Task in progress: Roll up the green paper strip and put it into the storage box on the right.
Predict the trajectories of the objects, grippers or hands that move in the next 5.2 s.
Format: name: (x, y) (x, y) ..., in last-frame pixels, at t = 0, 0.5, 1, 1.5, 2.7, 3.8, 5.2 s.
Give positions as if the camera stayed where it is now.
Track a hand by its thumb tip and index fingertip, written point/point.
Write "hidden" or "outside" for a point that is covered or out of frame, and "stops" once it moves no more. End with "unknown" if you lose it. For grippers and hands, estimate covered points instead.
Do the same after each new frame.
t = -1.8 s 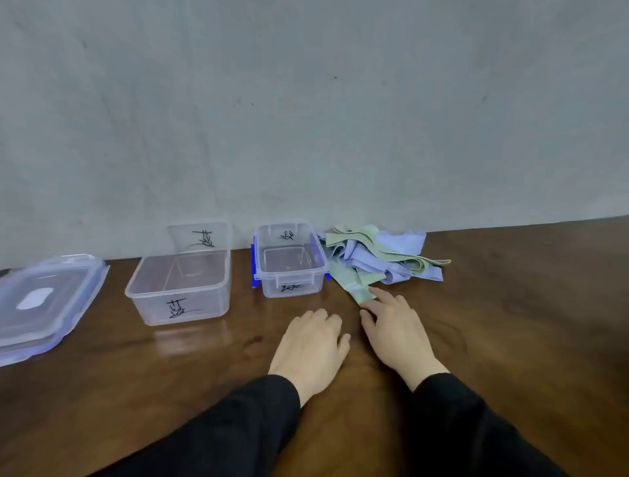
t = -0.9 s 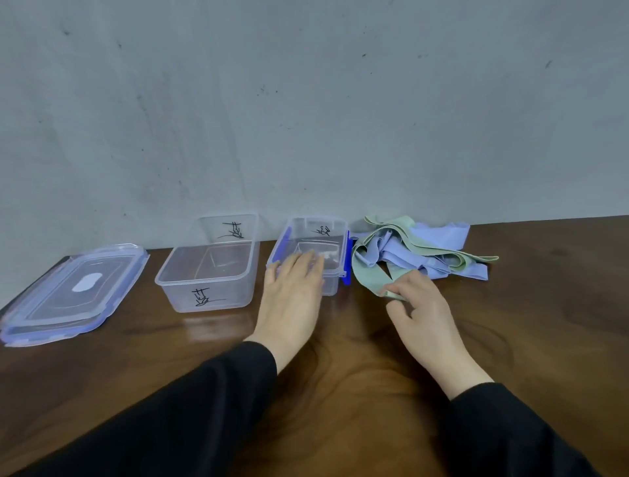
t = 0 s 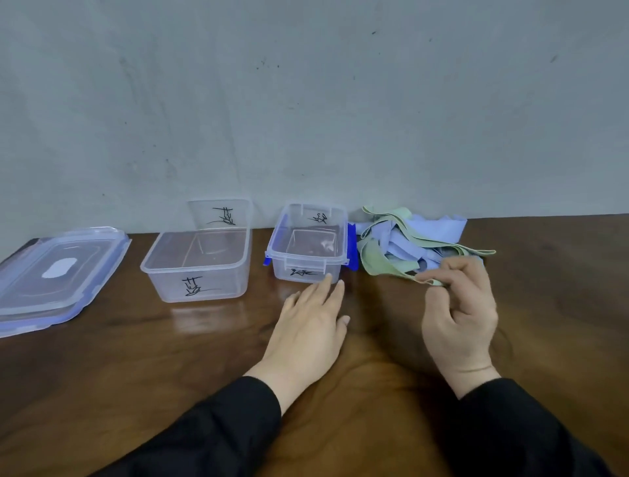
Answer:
light green strip: (378, 265) (368, 293) (339, 308) (285, 337) (248, 277) (264, 352) (254, 353)
left hand: (346, 312)/(341, 275) (355, 303)/(364, 275) (294, 347)/(319, 336) (238, 315)/(259, 326) (222, 160)/(224, 163) (249, 348)/(260, 334) (248, 427)/(248, 432)
right hand: (441, 283)/(417, 275) (404, 303)/(377, 299) (311, 344)/(301, 324) (272, 351)/(271, 315) (249, 328)/(241, 313) (277, 349)/(270, 332) (273, 425)/(272, 434)

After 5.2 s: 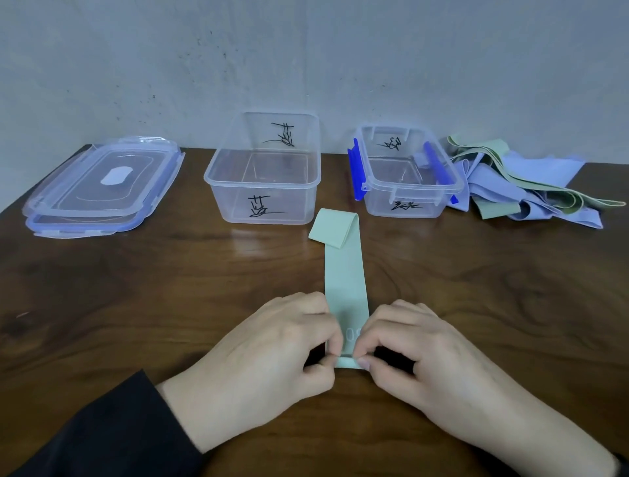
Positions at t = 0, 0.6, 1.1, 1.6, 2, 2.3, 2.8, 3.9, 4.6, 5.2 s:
left hand: (332, 361)/(333, 367) (346, 364)/(338, 365) (343, 351)/(335, 355) (347, 361)/(338, 346) (347, 341)/(341, 345) (348, 337)/(345, 337) (345, 339)/(344, 333) (345, 336)/(346, 325) (308, 264)/(331, 261) (342, 276)/(347, 260)
right hand: (362, 364)/(360, 372) (360, 361)/(349, 360) (361, 355)/(357, 359) (359, 355)/(349, 341) (363, 349)/(350, 341) (357, 354)/(351, 340) (361, 351)/(356, 338) (360, 346)/(355, 329) (360, 346)/(350, 327) (360, 342)/(347, 324)

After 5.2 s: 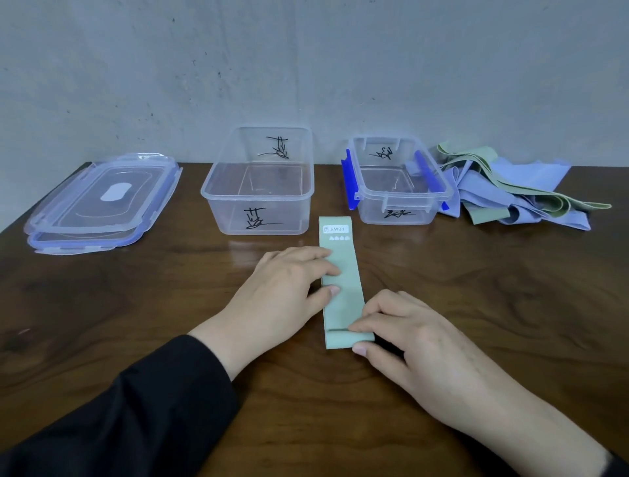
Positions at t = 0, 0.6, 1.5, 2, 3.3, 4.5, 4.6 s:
left hand: (337, 284)/(342, 268) (331, 278)/(332, 254) (355, 339)/(337, 320) (345, 332)/(335, 315) (340, 317)/(334, 302) (343, 312)/(338, 301) (344, 312)/(341, 297)
right hand: (355, 348)/(342, 331) (350, 343)/(341, 334) (353, 335)/(343, 323) (353, 333)/(354, 322) (357, 313)/(346, 299) stops

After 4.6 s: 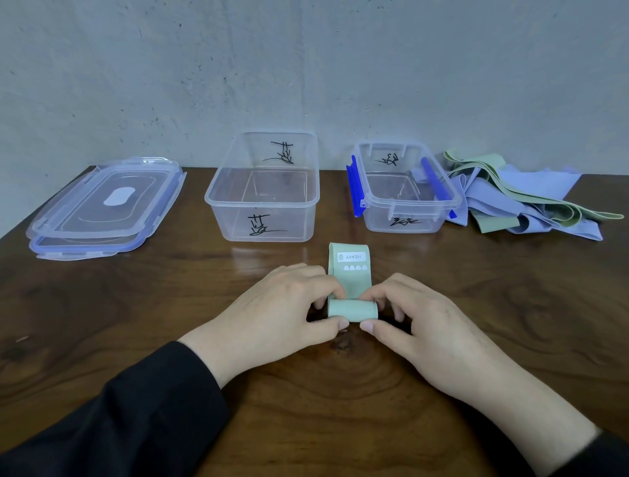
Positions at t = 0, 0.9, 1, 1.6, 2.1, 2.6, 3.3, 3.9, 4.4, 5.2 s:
light green strip: (352, 293) (353, 300) (353, 300) (354, 304) (355, 305) (356, 304) (353, 294) (352, 277) (379, 268) (365, 270)
left hand: (350, 324)/(346, 308) (349, 328)/(348, 307) (347, 327)/(346, 307) (351, 322)/(348, 304) (350, 321)/(349, 302) (351, 316)/(350, 294) (348, 297)/(343, 283) (344, 288)/(347, 261) (369, 273)/(385, 242) (361, 266)/(365, 264)
right hand: (362, 324)/(355, 310) (363, 324)/(356, 306) (362, 323)/(355, 305) (363, 328)/(358, 300) (364, 325)/(359, 302) (366, 317)/(361, 307) (362, 297)/(360, 291) (352, 292)/(350, 255) (369, 280)/(376, 269) (374, 273)/(367, 249)

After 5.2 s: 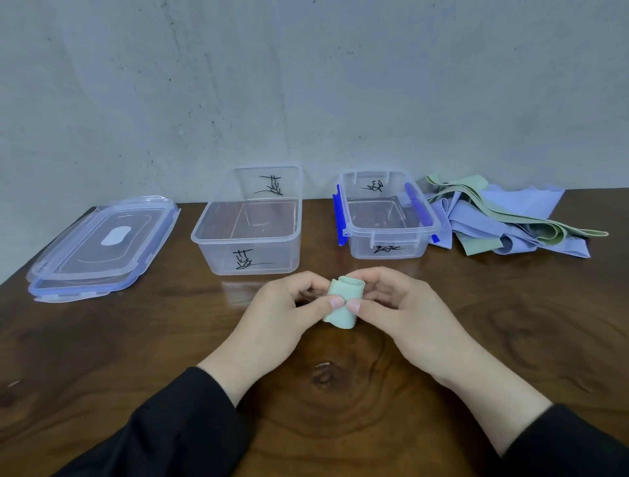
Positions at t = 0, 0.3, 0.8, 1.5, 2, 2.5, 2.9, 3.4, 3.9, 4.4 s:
light green strip: (344, 301) (340, 297) (342, 308) (332, 289) (238, 241) (383, 212) (367, 239) stops
left hand: (338, 297)/(343, 295) (333, 284)/(336, 291) (335, 311)/(335, 305) (319, 278)/(329, 273) (220, 240)/(230, 221) (340, 255)/(332, 217) (352, 262)/(336, 215) (357, 265)/(339, 216) (377, 253)/(375, 273) (467, 279)/(448, 293)
right hand: (352, 304)/(345, 280) (351, 296)/(339, 279) (351, 313)/(333, 278) (338, 287)/(337, 264) (248, 237)/(237, 240) (392, 209)/(406, 212) (366, 219)/(379, 219) (358, 223)/(379, 225) (399, 254)/(420, 290) (591, 245)/(614, 230)

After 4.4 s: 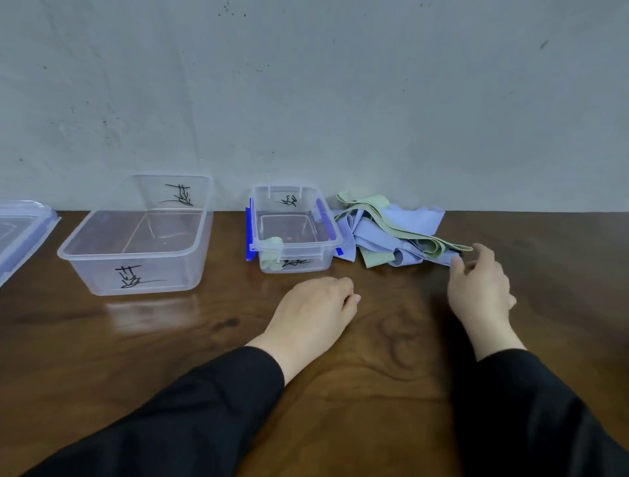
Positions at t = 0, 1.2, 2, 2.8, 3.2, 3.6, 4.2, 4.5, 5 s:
light green strip: (405, 233) (400, 232) (279, 264) (203, 246) (234, 265) (246, 328) (231, 323) (218, 330) (221, 329)
left hand: (359, 291)/(345, 304) (400, 236)/(383, 216) (241, 210)/(297, 181) (152, 145)/(190, 150) (180, 108)/(202, 95) (204, 237)/(224, 231) (189, 337)/(209, 307) (207, 425)/(203, 425) (205, 446)/(191, 445)
right hand: (459, 258)/(475, 246) (398, 260)/(396, 245) (293, 282)/(284, 278) (172, 268)/(169, 243) (213, 338)/(200, 328) (251, 346)/(267, 304) (233, 338)/(225, 309) (230, 445)/(240, 440) (229, 442)/(241, 437)

